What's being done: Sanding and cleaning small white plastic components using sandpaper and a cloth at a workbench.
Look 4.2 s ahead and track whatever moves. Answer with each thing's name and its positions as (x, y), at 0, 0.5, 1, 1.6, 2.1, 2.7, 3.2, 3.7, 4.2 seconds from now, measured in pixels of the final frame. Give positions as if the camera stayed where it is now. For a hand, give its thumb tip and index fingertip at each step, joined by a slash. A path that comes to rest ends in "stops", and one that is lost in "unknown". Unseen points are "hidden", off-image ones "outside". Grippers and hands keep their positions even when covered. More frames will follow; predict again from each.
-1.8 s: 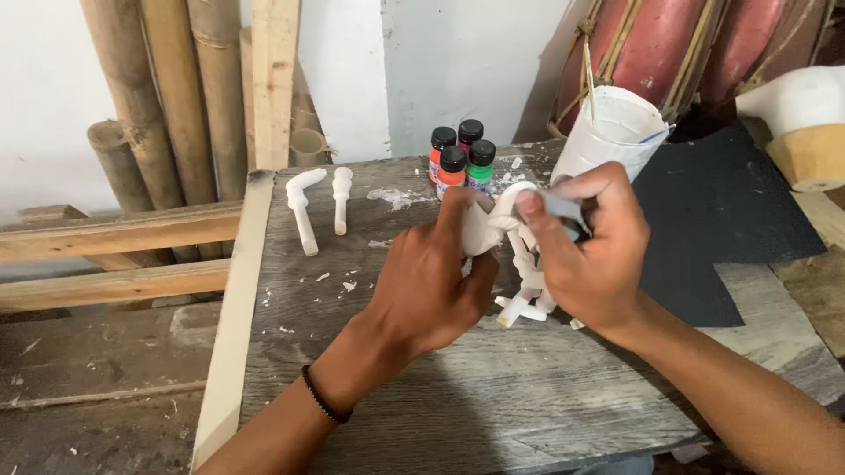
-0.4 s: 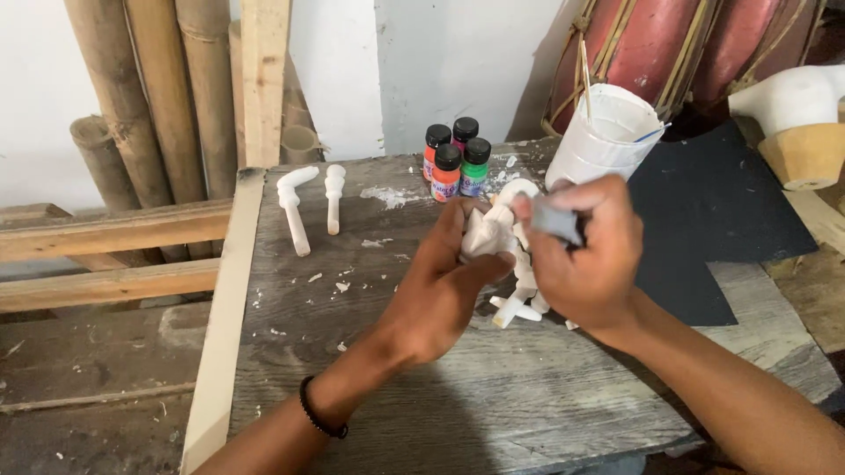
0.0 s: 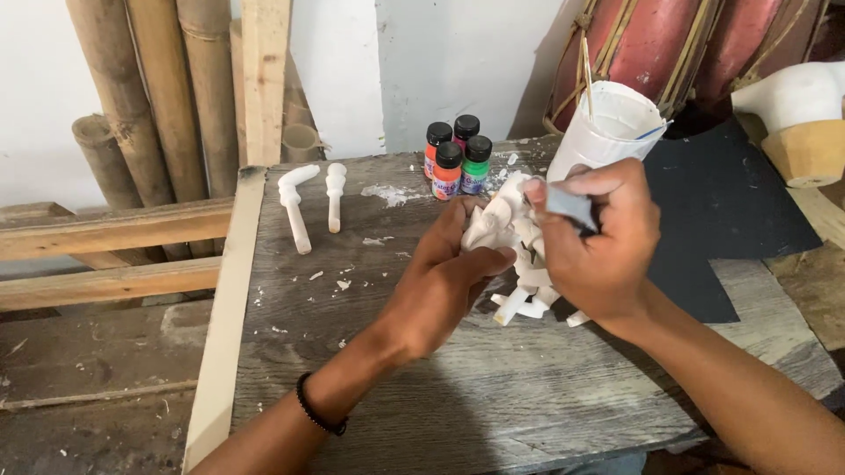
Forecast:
white carved figure piece: (494, 218) (491, 214) (492, 214) (496, 218) (495, 218) (464, 195) (473, 197) (481, 196) (490, 193)
folded grey sandpaper: (569, 206) (566, 204) (570, 204) (551, 227) (553, 229) (547, 206) (532, 221) (545, 220) (552, 214)
left hand: (513, 249)/(510, 226) (502, 253)/(505, 230) (499, 251)/(501, 229) (499, 253)/(508, 242) (495, 251)/(499, 257) (483, 215)/(470, 211) (487, 216)/(470, 190) (481, 215)/(481, 181) (489, 219)/(484, 198)
right hand: (535, 184)/(570, 195) (541, 184)/(568, 191) (541, 180)/(573, 193) (514, 206)/(538, 212) (511, 214)/(552, 218) (525, 194)/(525, 165) (518, 206)/(498, 189) (513, 203)/(517, 194) (516, 204)/(533, 188)

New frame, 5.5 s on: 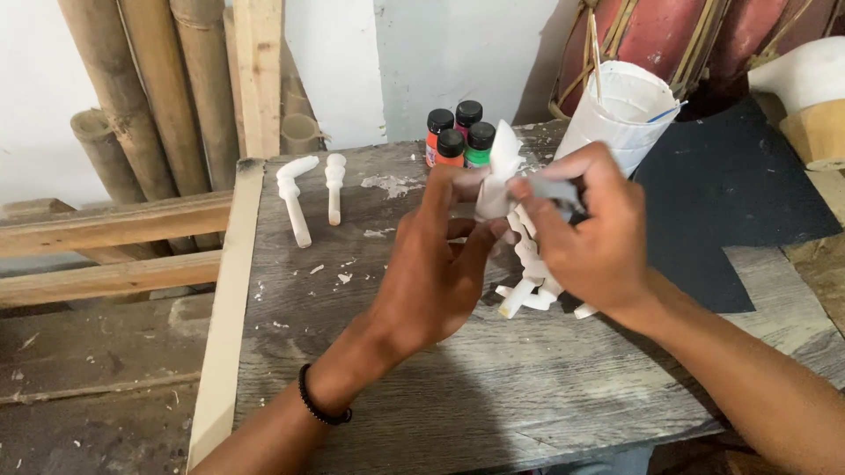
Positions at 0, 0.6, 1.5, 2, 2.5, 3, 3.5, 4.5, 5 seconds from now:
folded grey sandpaper: (556, 193) (540, 217) (537, 216) (537, 211) (537, 210) stops
left hand: (503, 224)/(493, 181) (490, 223)/(484, 185) (491, 222)/(483, 193) (489, 221)/(484, 188) (487, 223)/(489, 186) (487, 221)/(489, 190) (495, 224)/(492, 192) (489, 221)/(488, 187) (487, 217)/(490, 191)
right hand: (517, 190)/(543, 189) (519, 208)/(535, 203) (515, 211)/(538, 204) (520, 209)/(537, 203) (520, 209)/(537, 203) (523, 197)/(541, 192) (530, 194)/(544, 191) (523, 203)/(542, 196) (523, 207)/(543, 195)

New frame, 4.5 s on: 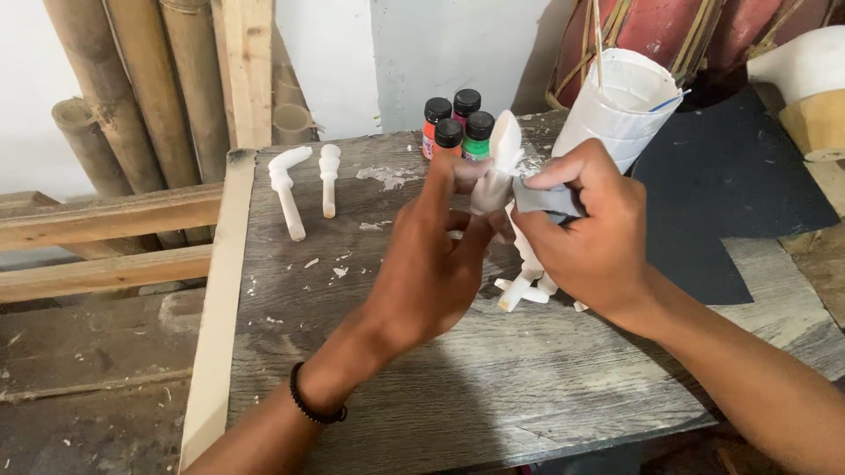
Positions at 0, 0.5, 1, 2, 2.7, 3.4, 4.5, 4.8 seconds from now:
folded grey sandpaper: (544, 199) (546, 199) (583, 180) (550, 188) (544, 185) stops
left hand: (492, 214)/(492, 178) (490, 209)/(494, 182) (499, 206)/(503, 171) (490, 189)/(508, 175) stops
right hand: (526, 195)/(546, 188) (526, 200)/(546, 188) (545, 167)/(571, 164) (519, 191)/(541, 185) (513, 190)/(543, 199) (514, 183)/(545, 195) stops

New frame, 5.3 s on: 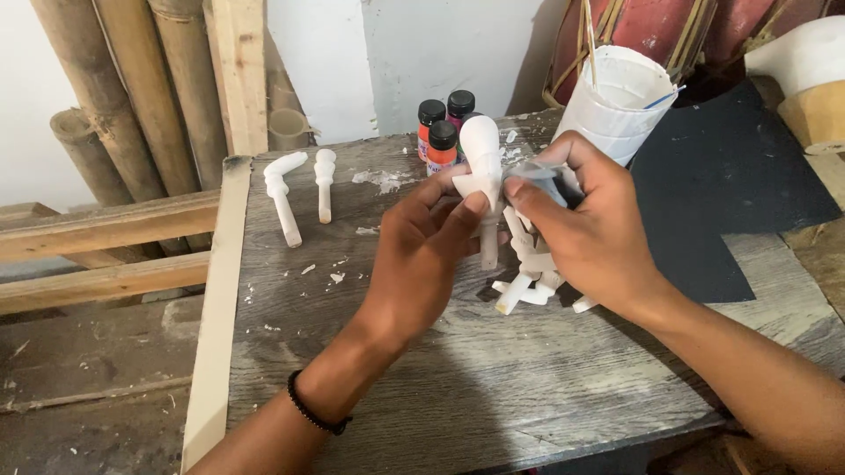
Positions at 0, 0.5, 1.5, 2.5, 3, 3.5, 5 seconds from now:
folded grey sandpaper: (541, 177) (533, 186) (534, 184) (535, 189) stops
right hand: (514, 180)/(542, 190) (502, 192)/(527, 199) (504, 187)/(534, 201) (504, 192)/(530, 199) (504, 195)/(526, 202) (500, 198)/(521, 209) (497, 201)/(517, 206)

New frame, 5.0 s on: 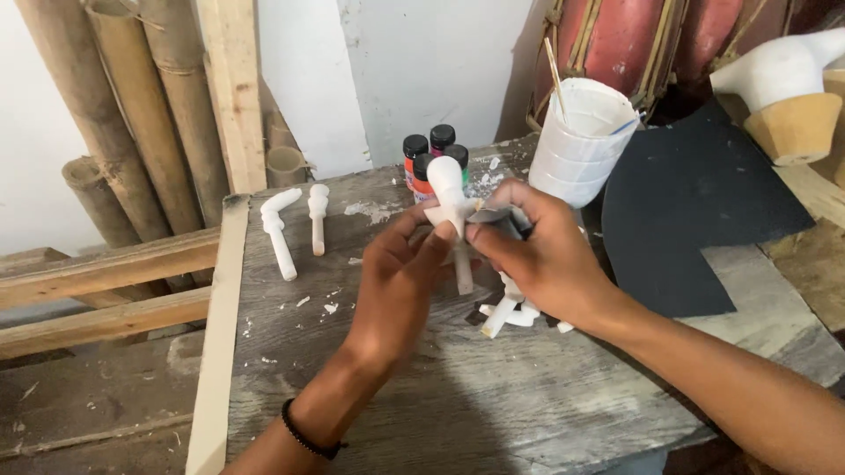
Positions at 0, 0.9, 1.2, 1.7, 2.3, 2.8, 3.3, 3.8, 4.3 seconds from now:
white carved figure piece: (452, 208) (463, 217) (467, 214) (471, 207) (466, 209) (453, 219) (455, 212) stops
folded grey sandpaper: (498, 218) (522, 204) (518, 216) (532, 188) (521, 215) (504, 240) (493, 250) (496, 246) (500, 240)
left hand: (450, 227)/(466, 208) (433, 215)/(449, 209) (466, 234)/(454, 221) (468, 236)/(460, 205) (481, 249)/(475, 205) (476, 255)/(443, 228) (457, 247)/(442, 225) (456, 246)/(448, 221) (458, 245)/(450, 214)
right hand: (469, 230)/(488, 234) (485, 201)/(502, 201) (484, 213)/(502, 206) (496, 190)/(514, 191) (482, 212)/(507, 221) (484, 242)/(494, 233) (467, 245)/(495, 246) (475, 249)/(490, 243) (483, 240)/(495, 230)

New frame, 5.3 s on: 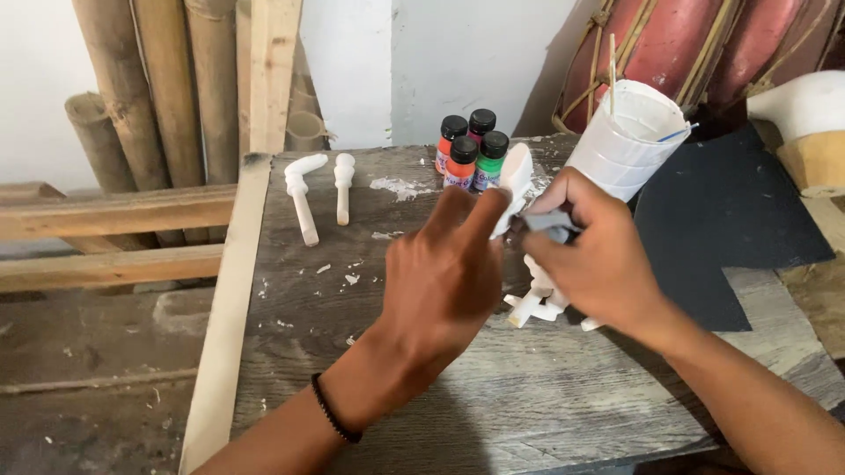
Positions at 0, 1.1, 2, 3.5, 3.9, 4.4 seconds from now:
folded grey sandpaper: (548, 224) (562, 229) (558, 231) (555, 231) (552, 232) (586, 179)
left hand: (474, 242)/(499, 208) (497, 248)/(508, 202) (492, 250)/(505, 211) (496, 249)/(502, 213) (499, 238)/(503, 207) (520, 226)/(514, 163)
right hand: (534, 231)/(542, 225) (539, 226)/(554, 217) (530, 234)/(550, 224) (536, 230)/(549, 225) (533, 225)/(545, 218) (575, 178)/(586, 175)

